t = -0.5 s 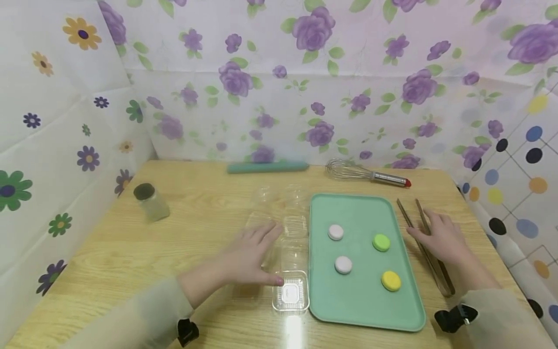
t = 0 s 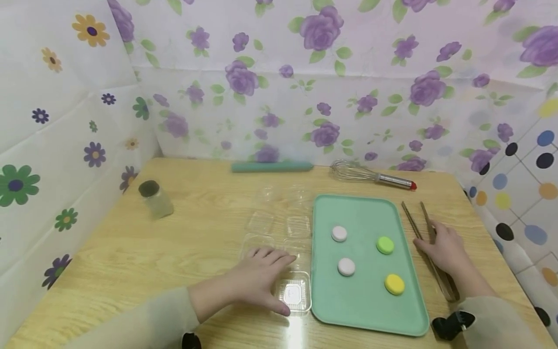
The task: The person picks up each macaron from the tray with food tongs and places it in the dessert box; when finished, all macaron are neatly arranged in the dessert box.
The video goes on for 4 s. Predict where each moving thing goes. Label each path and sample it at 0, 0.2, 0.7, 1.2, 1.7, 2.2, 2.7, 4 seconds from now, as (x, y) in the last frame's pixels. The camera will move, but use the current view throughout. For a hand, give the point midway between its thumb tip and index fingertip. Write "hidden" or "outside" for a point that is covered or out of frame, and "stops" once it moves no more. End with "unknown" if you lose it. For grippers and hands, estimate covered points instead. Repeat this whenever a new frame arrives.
metal food tongs: (432, 250) (434, 250) (430, 238) (424, 239) (420, 247) (428, 267) (438, 280) (422, 272)
yellow macaron: (394, 284) (394, 284) (394, 284) (394, 284) (394, 284) (394, 284) (394, 284) (368, 265)
left hand: (290, 280) (289, 285) (288, 288) stops
right hand: (415, 226) (418, 227) (416, 225) (404, 227) (397, 242) (403, 265) (414, 279) (389, 272)

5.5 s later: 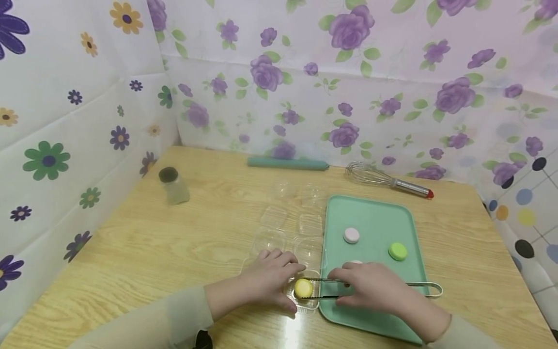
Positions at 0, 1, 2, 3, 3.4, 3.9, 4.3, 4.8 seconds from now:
metal food tongs: (368, 289) (382, 283) (445, 265) (436, 256) (406, 236) (367, 227) stops
green macaron: (398, 251) (398, 251) (398, 251) (390, 240) (359, 222) (321, 216) (316, 218) (313, 220)
left hand: (297, 287) (298, 284) (300, 221) (306, 217) stops
right hand: (328, 290) (347, 280) (411, 259) (403, 249) (374, 231) (334, 223) (328, 224) (328, 226)

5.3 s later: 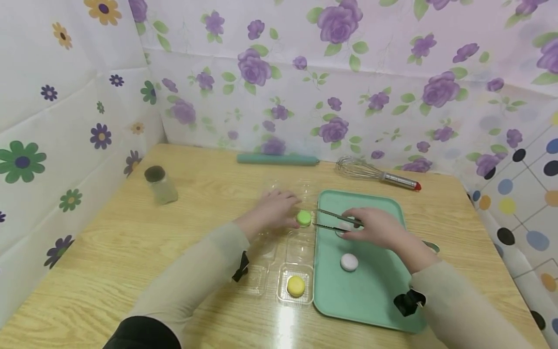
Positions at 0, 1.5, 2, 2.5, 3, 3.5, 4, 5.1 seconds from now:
metal food tongs: (368, 229) (408, 267) (387, 241) (340, 217) (319, 214) (315, 215) (320, 215) (388, 234)
pale pink macaron: (349, 262) (349, 261) (333, 232) (290, 209) (271, 207) (268, 210) stops
left hand: (297, 211) (262, 204) stops
right hand: (337, 226) (371, 264) (353, 238) (309, 216) (289, 213) (284, 213) (290, 213) (355, 228)

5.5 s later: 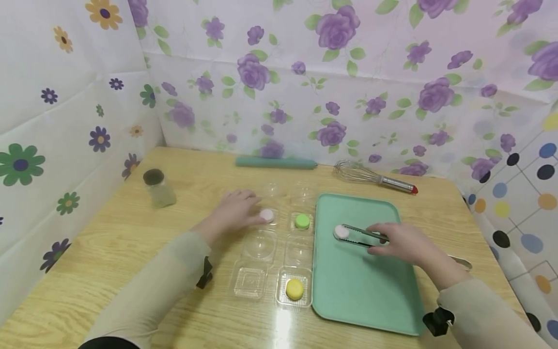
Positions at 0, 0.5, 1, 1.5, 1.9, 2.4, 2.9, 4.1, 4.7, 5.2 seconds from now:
metal food tongs: (394, 244) (393, 243) (393, 242) (380, 239) (359, 248) (322, 265) (314, 269) (382, 252) (435, 238) (436, 258)
pale pink macaron: (341, 232) (341, 232) (342, 231) (325, 228) (296, 243) (259, 273) (254, 276) stops
left hand: (262, 208) (252, 219) (248, 261) (246, 278) stops
right hand: (361, 240) (362, 240) (360, 239) (345, 236) (319, 247) (286, 270) (278, 274) (350, 245) (410, 226) (418, 236)

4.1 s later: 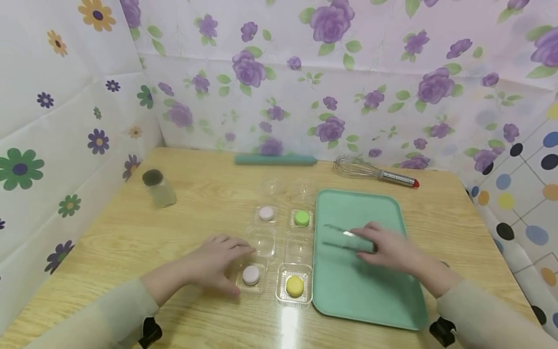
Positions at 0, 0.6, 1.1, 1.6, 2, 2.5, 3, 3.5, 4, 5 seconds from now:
metal food tongs: (380, 248) (435, 233) (437, 254) (439, 259) stops
left hand: (246, 267) (263, 238) (275, 231) (281, 233) (285, 236) (284, 241) (286, 241) (284, 236) (289, 234) (285, 243)
right hand: (349, 242) (411, 221) (419, 231) (412, 220) (351, 225) (310, 242) (309, 246) (307, 237) (311, 229) (306, 239)

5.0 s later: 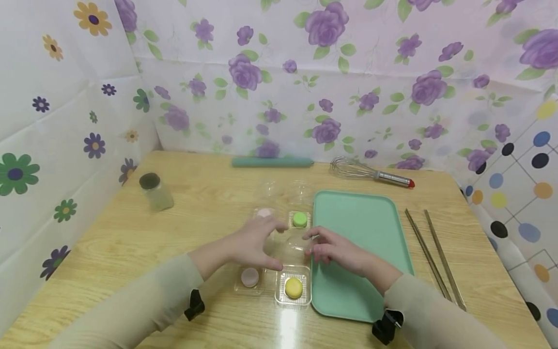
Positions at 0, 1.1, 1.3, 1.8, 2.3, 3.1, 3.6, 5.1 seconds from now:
clear plastic hinged dessert box: (294, 270) (293, 283) (293, 285) (295, 279) stops
left hand: (283, 245) (282, 276) (281, 281) (284, 276) (286, 275) (265, 241) (244, 233) (250, 226)
right hand: (304, 240) (299, 277) (298, 282) (299, 279) (302, 278) (287, 245) (272, 240) (271, 218)

